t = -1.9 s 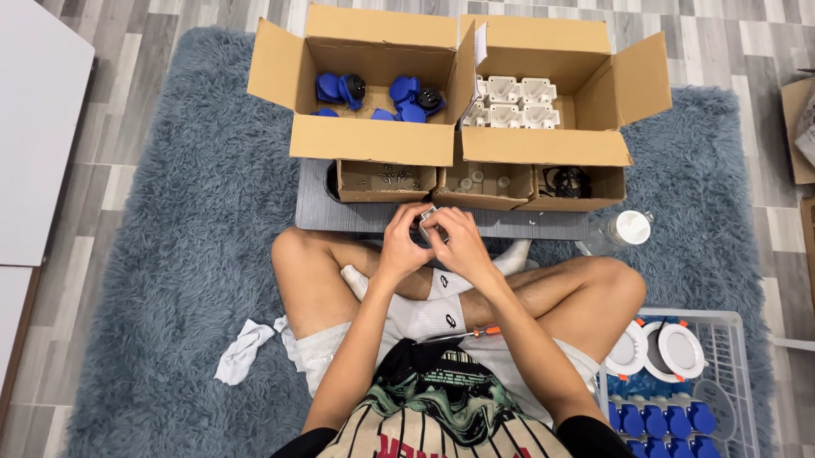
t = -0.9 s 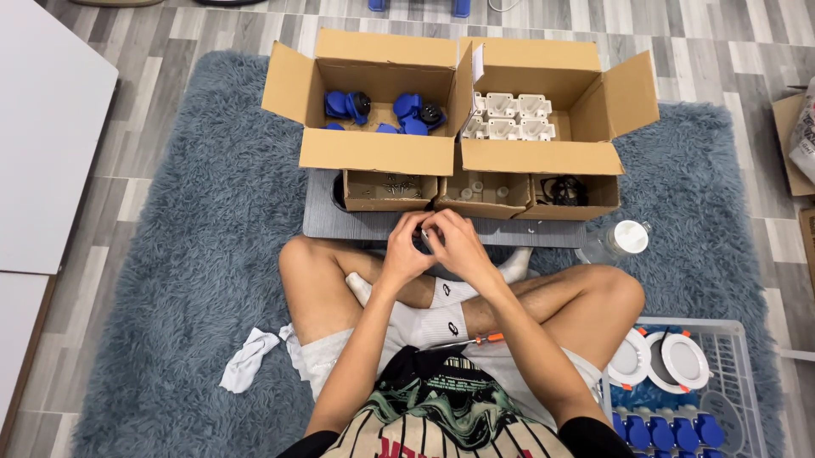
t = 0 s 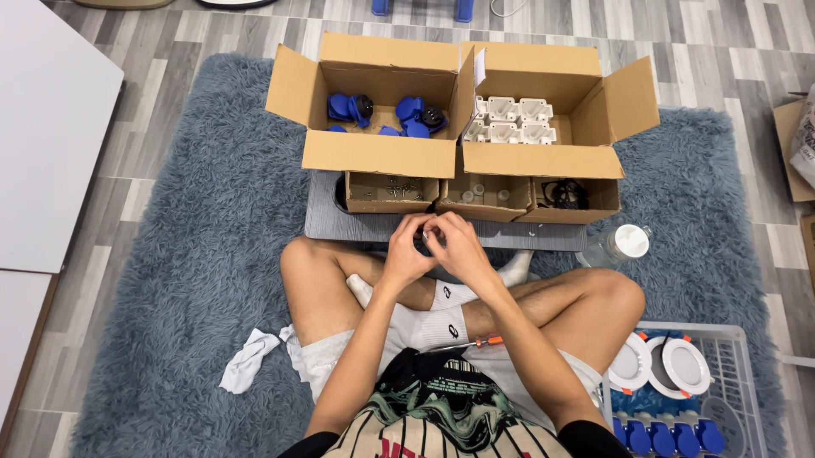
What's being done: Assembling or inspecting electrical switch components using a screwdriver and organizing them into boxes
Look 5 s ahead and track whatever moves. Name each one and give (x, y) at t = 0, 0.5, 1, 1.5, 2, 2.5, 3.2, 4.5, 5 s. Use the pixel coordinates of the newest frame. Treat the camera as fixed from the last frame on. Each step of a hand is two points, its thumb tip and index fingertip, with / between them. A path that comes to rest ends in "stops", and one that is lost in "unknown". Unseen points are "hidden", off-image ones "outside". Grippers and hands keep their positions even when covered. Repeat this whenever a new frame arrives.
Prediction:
right hand: (430, 237)/(427, 231) (431, 237)/(427, 233) (431, 236)/(427, 232) (431, 238)/(426, 235) (433, 238)/(428, 234) (433, 240)/(428, 237) (433, 241)/(430, 240) (455, 234)/(449, 231) (453, 236)/(448, 232)

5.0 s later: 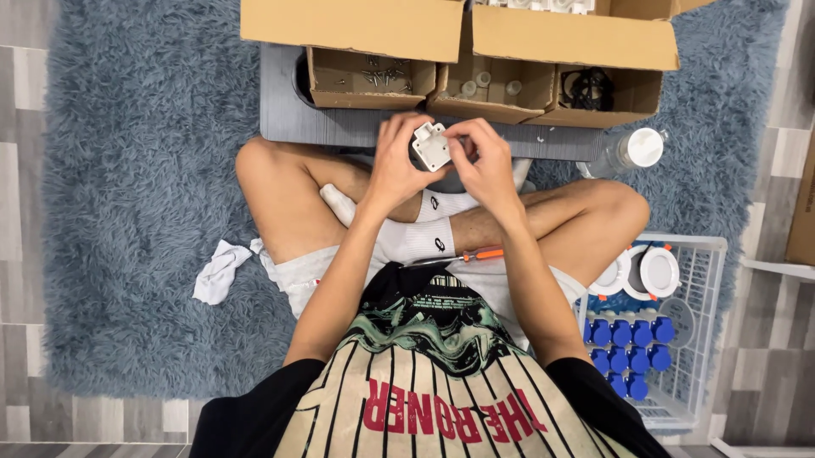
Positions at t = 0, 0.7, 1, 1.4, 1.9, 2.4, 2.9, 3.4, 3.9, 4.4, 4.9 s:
left hand: (447, 168)/(432, 120) (445, 175)/(443, 114) (445, 177)/(449, 120) (445, 170)/(446, 115) stops
right hand: (452, 139)/(446, 134) (474, 138)/(473, 132) (472, 136)/(470, 132) (456, 143)/(453, 137) (433, 159)/(432, 157) (433, 154)/(431, 154) stops

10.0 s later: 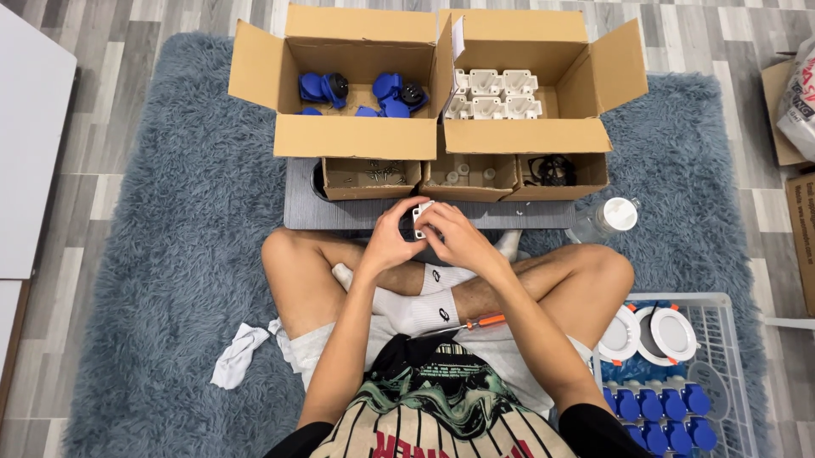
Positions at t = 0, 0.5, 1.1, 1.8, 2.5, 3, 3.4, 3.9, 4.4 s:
white plastic socket housing: (422, 220) (421, 219) (421, 219) (398, 243) (419, 257) stops
left hand: (427, 244)/(429, 200) (426, 243)/(428, 199) (426, 245)/(426, 200) (394, 243)/(393, 225) (397, 251)/(415, 236) (422, 280)/(419, 232) (418, 279)/(416, 237) (418, 267)/(415, 226) (422, 271)/(422, 234)
right hand: (424, 229)/(419, 231) (423, 228)/(418, 231) (432, 223)/(425, 223) (443, 219)/(436, 213) (422, 275)/(419, 246) (433, 266)/(434, 229) stops

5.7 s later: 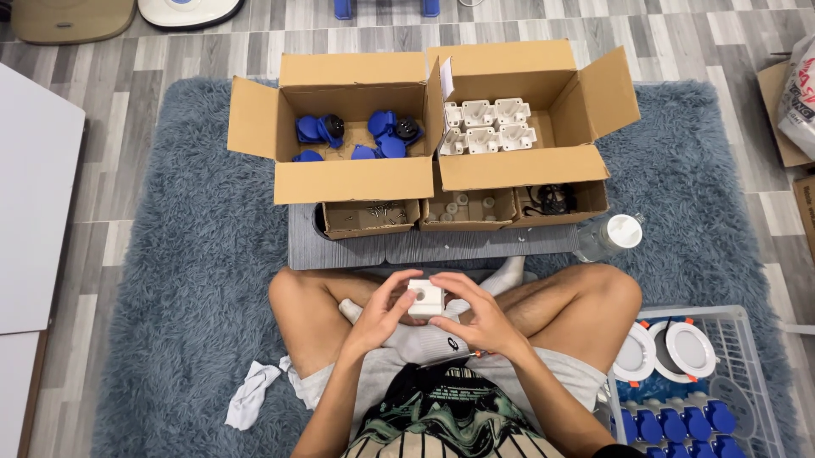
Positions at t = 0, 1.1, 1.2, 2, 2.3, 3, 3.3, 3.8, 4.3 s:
white plastic socket housing: (425, 299) (425, 292) (425, 294) (429, 293) (430, 295) (472, 262) (560, 100) (546, 113) (549, 114)
left hand: (414, 296)/(424, 275) (411, 294)/(420, 270) (414, 297)/(422, 275) (428, 314)/(421, 274) (430, 316)/(426, 277) (432, 325)/(430, 288) (441, 388)/(456, 376) (433, 430)/(454, 425) (455, 434)/(462, 426)
right hand: (433, 320)/(433, 280) (430, 317)/(429, 287) (431, 313)/(431, 283) (433, 314)/(434, 272) (440, 301)/(433, 276) (476, 284)/(478, 244) (552, 127)/(572, 75) (549, 126)/(550, 92) (596, 190)/(606, 166)

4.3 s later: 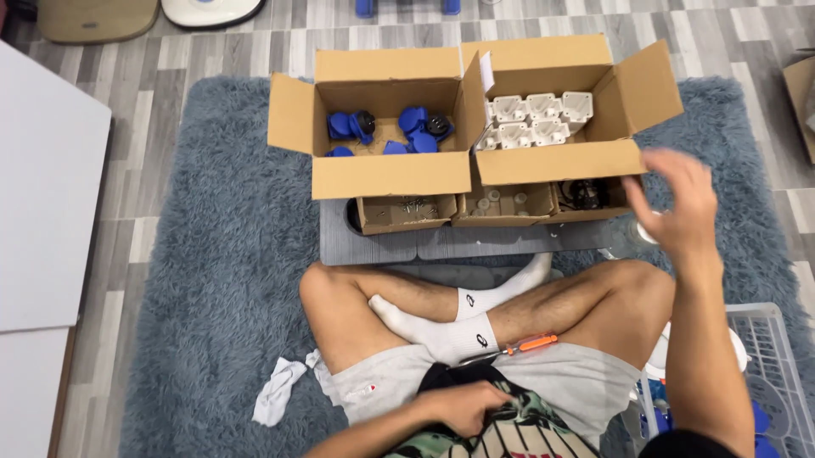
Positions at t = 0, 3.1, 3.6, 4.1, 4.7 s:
white socket with blue cap: hidden hidden hidden (775, 383) (469, 289)
left hand: (486, 430)/(494, 422) (516, 457)/outside (477, 311)/(481, 307) (481, 311)/(485, 306) (470, 312)/(455, 273)

